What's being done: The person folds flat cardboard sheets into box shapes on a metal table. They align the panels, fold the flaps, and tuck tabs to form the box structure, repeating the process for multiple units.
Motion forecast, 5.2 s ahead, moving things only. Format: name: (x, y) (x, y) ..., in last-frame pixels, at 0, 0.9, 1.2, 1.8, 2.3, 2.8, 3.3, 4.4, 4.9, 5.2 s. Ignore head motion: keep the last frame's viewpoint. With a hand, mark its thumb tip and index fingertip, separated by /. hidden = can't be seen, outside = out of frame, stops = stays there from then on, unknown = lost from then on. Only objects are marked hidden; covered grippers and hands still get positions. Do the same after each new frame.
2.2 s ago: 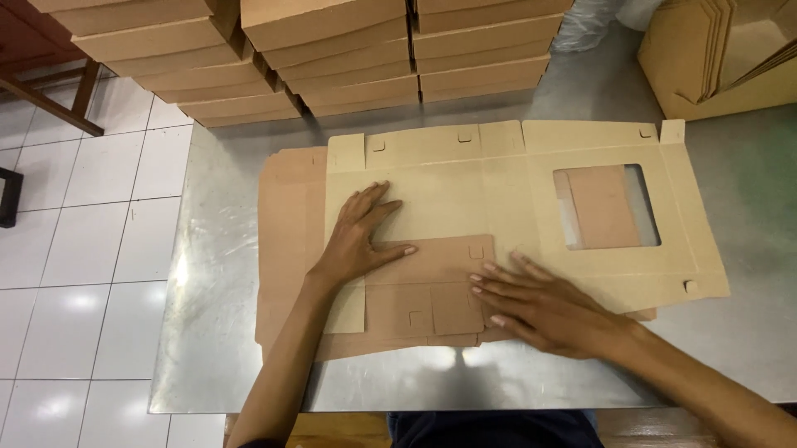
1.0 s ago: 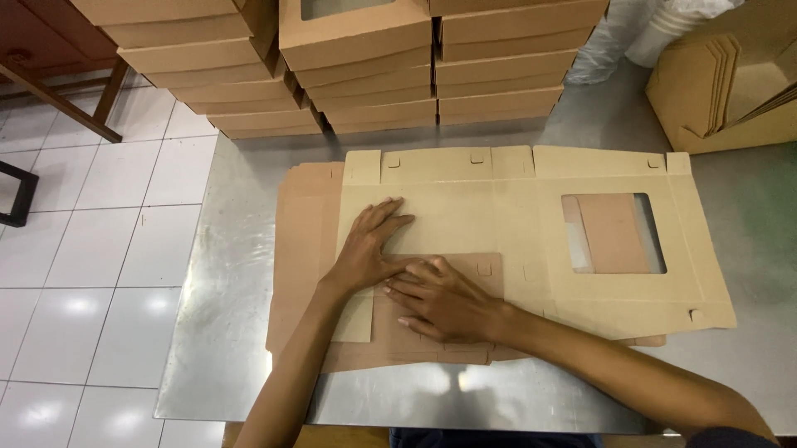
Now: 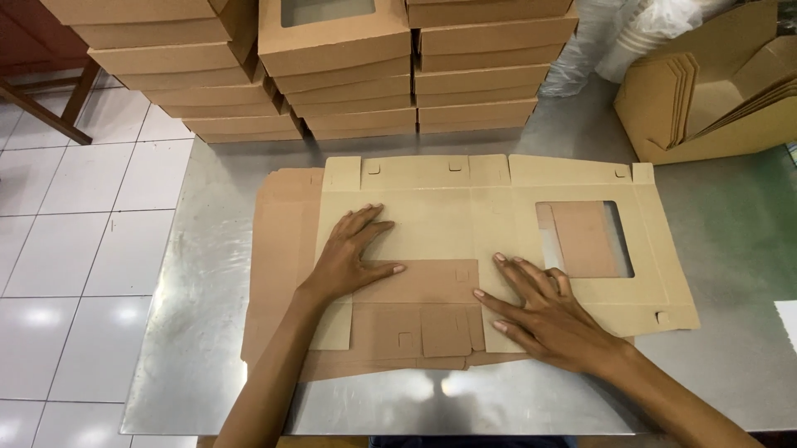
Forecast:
left hand: (400, 270)/(393, 226) (396, 268)/(392, 224) (395, 270)/(391, 224) (399, 269)/(394, 224) (399, 268)/(398, 224) (434, 208)/(429, 150) (437, 228)/(439, 190) (457, 299)/(438, 235) (457, 309)/(436, 235) (457, 312)/(436, 236)
right hand: (499, 327)/(473, 294) (385, 314)/(361, 290) (374, 313)/(355, 288) (432, 311)/(411, 286) (478, 300)/(457, 288) (471, 209)/(463, 217) (485, 207)/(474, 200) (452, 201)/(472, 133) (427, 210)/(443, 136) (405, 213)/(416, 144)

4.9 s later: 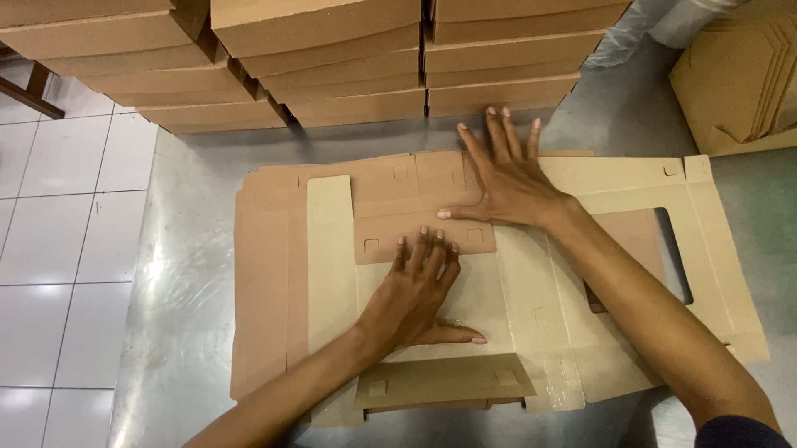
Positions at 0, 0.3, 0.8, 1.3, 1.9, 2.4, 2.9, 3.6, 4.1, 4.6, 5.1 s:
tan cardboard box blank with window cutout: (526, 266) (524, 266) (522, 267) (521, 264) (526, 267) (525, 268) (523, 268) (524, 269) (524, 269) (525, 271) (534, 283)
left hand: (478, 343)/(452, 252) (477, 346)/(452, 253) (478, 347)/(452, 256) (477, 338)/(450, 253) (477, 339)/(452, 252) (479, 337)/(453, 251) (476, 338)/(452, 254) (480, 342)/(452, 252) (481, 343)/(455, 252) (466, 309)/(452, 251) (413, 242)/(425, 218)
right hand: (441, 221)/(460, 126) (414, 224)/(426, 136) (359, 236)/(375, 147) (393, 229)/(396, 145) (475, 210)/(503, 130) (434, 222)/(453, 144) (369, 238)/(376, 157) (423, 225)/(440, 153) (447, 219)/(472, 145) (407, 219)/(404, 174) (485, 440)/(467, 385)

